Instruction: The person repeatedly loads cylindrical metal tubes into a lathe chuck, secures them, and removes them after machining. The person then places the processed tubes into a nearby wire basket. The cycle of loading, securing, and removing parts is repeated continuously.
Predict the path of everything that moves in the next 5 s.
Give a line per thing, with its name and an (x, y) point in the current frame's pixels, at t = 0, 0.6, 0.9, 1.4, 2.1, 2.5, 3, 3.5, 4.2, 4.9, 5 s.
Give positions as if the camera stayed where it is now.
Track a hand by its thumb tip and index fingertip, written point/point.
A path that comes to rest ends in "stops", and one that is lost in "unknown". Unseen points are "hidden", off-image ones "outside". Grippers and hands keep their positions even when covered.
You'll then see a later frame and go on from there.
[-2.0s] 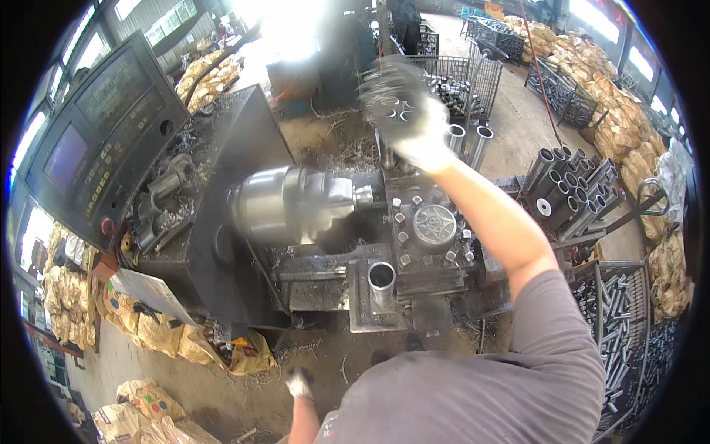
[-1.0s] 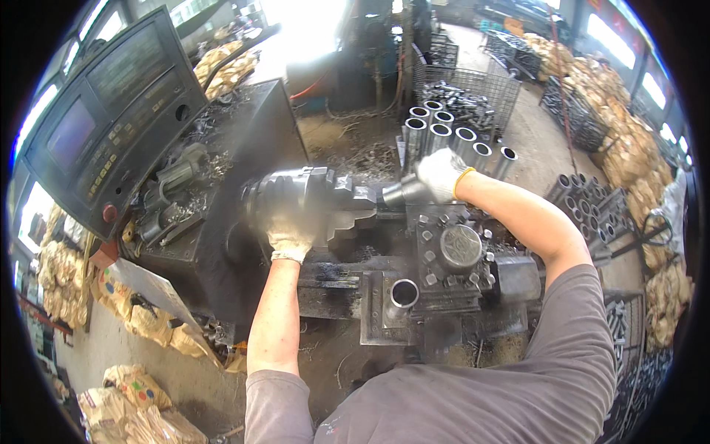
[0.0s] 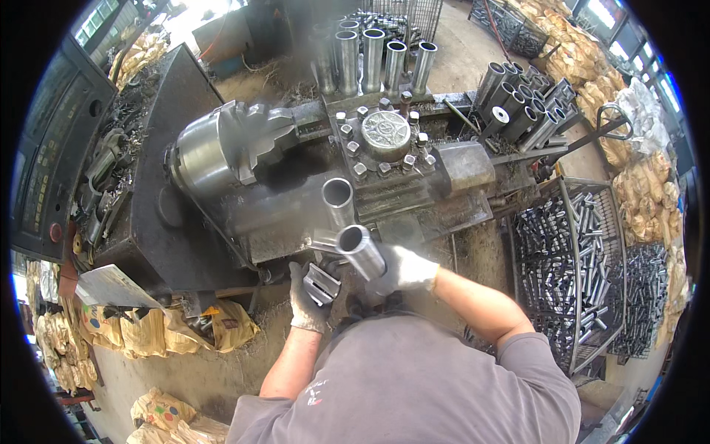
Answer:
steel tube: (362, 253) (416, 210) (416, 210) (416, 210) (416, 210) (416, 210) (416, 210) (416, 210) (374, 272) outside outside
steel tube: (339, 204) (308, 204) (253, 255) (250, 198) (296, 127) (294, 124) (309, 120) (309, 120) (309, 120) hidden hidden
split metal sleeve half: (322, 285) (296, 217) (249, 265) (280, 217) hidden hidden hidden hidden hidden hidden hidden
split metal sleeve half: (323, 241) (323, 241) (315, 239) (263, 183) hidden hidden hidden hidden hidden hidden hidden
left hand: (290, 262)/(316, 257) (304, 204)/(288, 190) (215, 246)/(250, 227) (301, 205)/(305, 197) (227, 329)/(235, 326) (201, 325)/(212, 330) (107, 243)/(89, 234) (179, 242)/(171, 225) (368, 401)/(366, 400) (492, 412)/(490, 408) (515, 401)/(522, 397)
right hand: (369, 283)/(366, 257) (385, 276)/(380, 263) (322, 246)/(328, 237) (289, 237)/(285, 181) (323, 142)/(315, 126) (311, 138)/(305, 120) (419, 158)/(395, 130) (476, 226)/(470, 203) (360, 280)/(366, 276) outside outside

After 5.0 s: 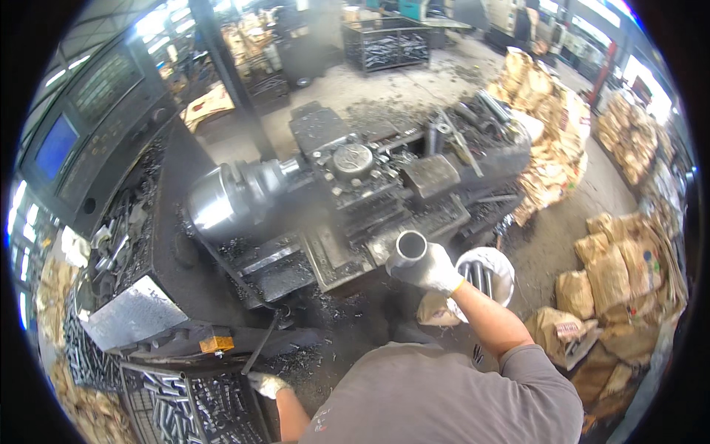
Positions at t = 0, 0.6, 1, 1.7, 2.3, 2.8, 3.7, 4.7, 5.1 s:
steel tube: (407, 254) (389, 223) (389, 223) (389, 223) (389, 223) (389, 223) (389, 223) (353, 273) (288, 280)
steel tube: (288, 168) (288, 168) (288, 168) (288, 168) (288, 168) (295, 170) (301, 256) hidden hidden
split metal sleeve half: hidden hidden hidden hidden hidden hidden (324, 271) (305, 301) (296, 293)
left hand: (254, 368)/(245, 369) (213, 371)/(222, 368) (276, 373)/(271, 379) (296, 345)/(291, 345) (270, 310)/(260, 303) (247, 207)/(225, 178) (316, 253)/(310, 245) (282, 280)/(303, 276) (292, 269)/(298, 264)
right hand: (396, 268)/(402, 255) (403, 156)/(401, 148) (396, 144)/(398, 141) (324, 118)/(327, 118) (326, 136)/(320, 130) (313, 185)/(317, 175) (338, 291)/(342, 252) (361, 271)/(353, 245) (344, 260)/(347, 250)

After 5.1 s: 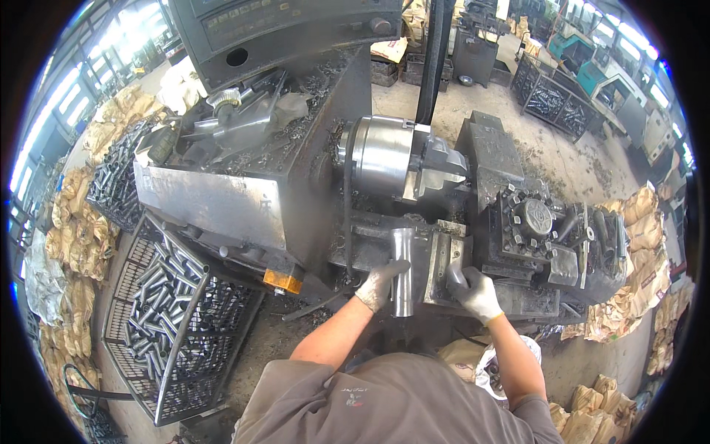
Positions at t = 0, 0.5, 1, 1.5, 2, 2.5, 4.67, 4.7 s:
steel tube: (402, 272) (465, 216) (464, 176) (455, 170) (466, 172) (466, 172) hidden hidden
split metal sleeve half: (394, 284) (453, 237) hidden hidden hidden hidden hidden hidden
split metal sleeve half: (457, 274) (472, 230) hidden hidden hidden hidden hidden hidden
left hand: (407, 262)/(413, 259) (428, 206)/(443, 177) (323, 296)/(325, 293) (259, 296)/(271, 302) (275, 272)/(253, 259) (353, 61)/(337, 27) outside outside
right hand: (455, 284)/(462, 277) (445, 252)/(463, 209) (481, 194)/(478, 180) (463, 190)/(463, 180) (496, 233)/(488, 214) (453, 330)/(445, 313) unknown

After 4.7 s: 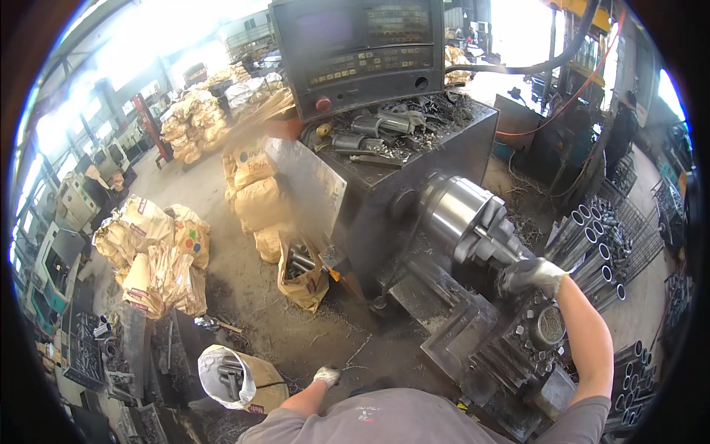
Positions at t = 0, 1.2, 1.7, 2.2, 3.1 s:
steel tube: (508, 258) (515, 263) (520, 259) (553, 245) (451, 365)
split metal sleeve half: hidden hidden hidden (555, 254) (412, 340)
split metal sleeve half: hidden hidden hidden (566, 246) (455, 338)
left hand: (340, 370)/(339, 374) (465, 234)/(478, 201) (474, 221)/(484, 194) (479, 231)/(484, 192) (416, 309)/(433, 329)
right hand: (519, 283)/(514, 272) (521, 275)/(522, 269) (516, 283)/(517, 269) (561, 280)/(575, 256) (431, 382)/(443, 374)

